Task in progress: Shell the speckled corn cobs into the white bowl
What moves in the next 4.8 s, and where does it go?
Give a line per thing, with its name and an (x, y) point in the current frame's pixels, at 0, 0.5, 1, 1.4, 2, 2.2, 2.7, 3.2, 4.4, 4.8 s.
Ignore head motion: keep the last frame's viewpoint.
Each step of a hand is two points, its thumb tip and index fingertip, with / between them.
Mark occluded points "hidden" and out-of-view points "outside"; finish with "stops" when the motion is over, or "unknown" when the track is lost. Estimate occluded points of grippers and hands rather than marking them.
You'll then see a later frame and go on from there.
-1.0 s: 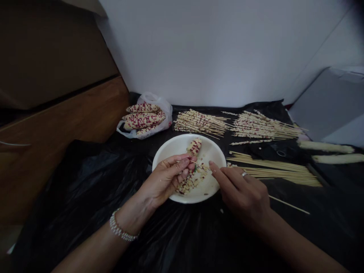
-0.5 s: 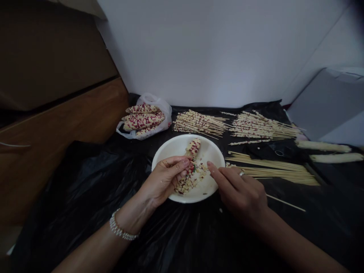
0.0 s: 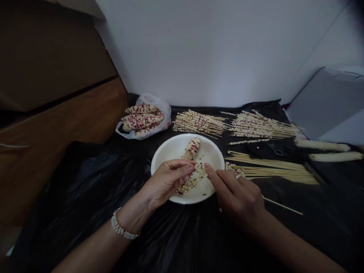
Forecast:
handful of loose corn kernels: (183, 168) (183, 167) (184, 163) (183, 163) (182, 166) (182, 167) (181, 167) hidden (176, 165) (179, 167)
left hand: (195, 167)/(195, 165) (183, 179)/(193, 153) (187, 164)/(191, 153) (188, 162)/(190, 154) (187, 160)/(189, 155) (188, 161)/(189, 156) (187, 160)/(190, 153) (193, 166)/(194, 162) (177, 153)/(187, 152) (185, 161)/(187, 153)

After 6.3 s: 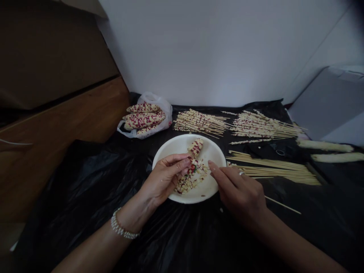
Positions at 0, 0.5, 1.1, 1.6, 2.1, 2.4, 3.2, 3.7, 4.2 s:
bamboo skewer threaded with corn kernels: (243, 186) (243, 187) (243, 188) (246, 187) (230, 173) (235, 167) (225, 170) stops
left hand: (191, 161)/(189, 157) (192, 163)/(190, 158) (192, 163)/(193, 158) (200, 165)/(198, 164) (180, 155)/(179, 150) (185, 152)/(192, 152) (210, 211)/(195, 191) (213, 209)/(196, 192) (206, 187)/(194, 198)
right hand: (220, 176)/(209, 162) (218, 177)/(210, 164) (219, 178)/(210, 165) (217, 176)/(208, 163) (214, 171)/(219, 159) (219, 165)/(224, 156) (214, 169)/(217, 162) stops

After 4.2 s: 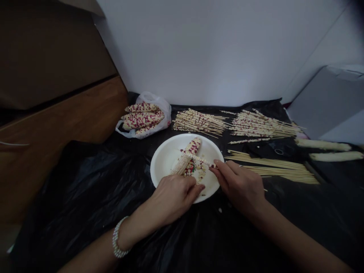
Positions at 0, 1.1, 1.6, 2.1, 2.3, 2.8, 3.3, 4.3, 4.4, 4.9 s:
bamboo skewer threaded with corn kernels: (225, 172) (224, 172) (237, 176) (238, 175) (237, 176) (238, 179) stops
handful of loose corn kernels: hidden (170, 167) (174, 173) (174, 174) (174, 174) (173, 173) (172, 175) (174, 178) (175, 173) (174, 171)
left hand: (204, 187)/(192, 199) (174, 152)/(182, 151) (175, 155)/(186, 155) (181, 166)/(189, 154) (179, 160)/(186, 152) (180, 160)/(184, 154) (178, 159)/(181, 152) (184, 163)/(186, 156) (179, 157)/(186, 153) (182, 167)/(184, 148)
right hand: (212, 169)/(215, 163) (211, 172)/(214, 157) (219, 169)/(212, 157) (221, 170)/(213, 159) (221, 173)/(212, 161) (219, 174)/(211, 162) (219, 174)/(209, 162) (215, 177)/(208, 165) (217, 175)/(210, 164) (219, 173)/(209, 161)

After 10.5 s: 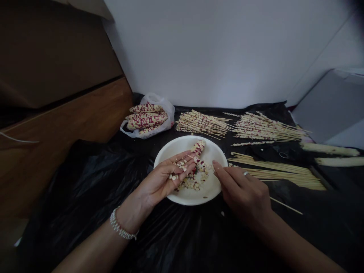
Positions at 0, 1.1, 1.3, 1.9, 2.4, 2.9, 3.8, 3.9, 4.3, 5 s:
left hand: (184, 174)/(190, 151) (184, 161)/(186, 152) (184, 161)/(186, 152) (183, 159)/(185, 153) (184, 159)/(183, 153) (185, 160)/(186, 154) (187, 166)/(187, 152) (185, 163)/(186, 152) (185, 162)/(184, 147) (184, 160)/(184, 150)

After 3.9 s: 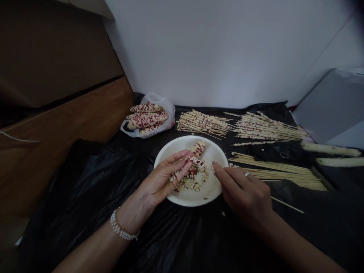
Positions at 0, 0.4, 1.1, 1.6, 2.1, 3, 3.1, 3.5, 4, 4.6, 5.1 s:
handful of loose corn kernels: (175, 174) (174, 175) (175, 175) (174, 175) (175, 175) (179, 169) (179, 168) (180, 167) (184, 168) (181, 171) (177, 173)
left hand: (186, 163)/(187, 151) (186, 161)/(185, 147) (185, 160)/(185, 150) (185, 160)/(185, 150) (186, 162)/(186, 151) (184, 162)/(188, 148) (181, 155)/(188, 149) (169, 146)/(190, 149) (178, 151)/(195, 152) (185, 161)/(190, 151) (183, 159)/(185, 152)
right hand: (222, 177)/(213, 164) (222, 177)/(213, 165) (224, 177)/(213, 165) (223, 177)/(213, 165) (222, 179)/(213, 166) (222, 176)/(214, 164) (222, 177)/(214, 164) (219, 182)/(208, 170) (225, 175)/(214, 164) stops

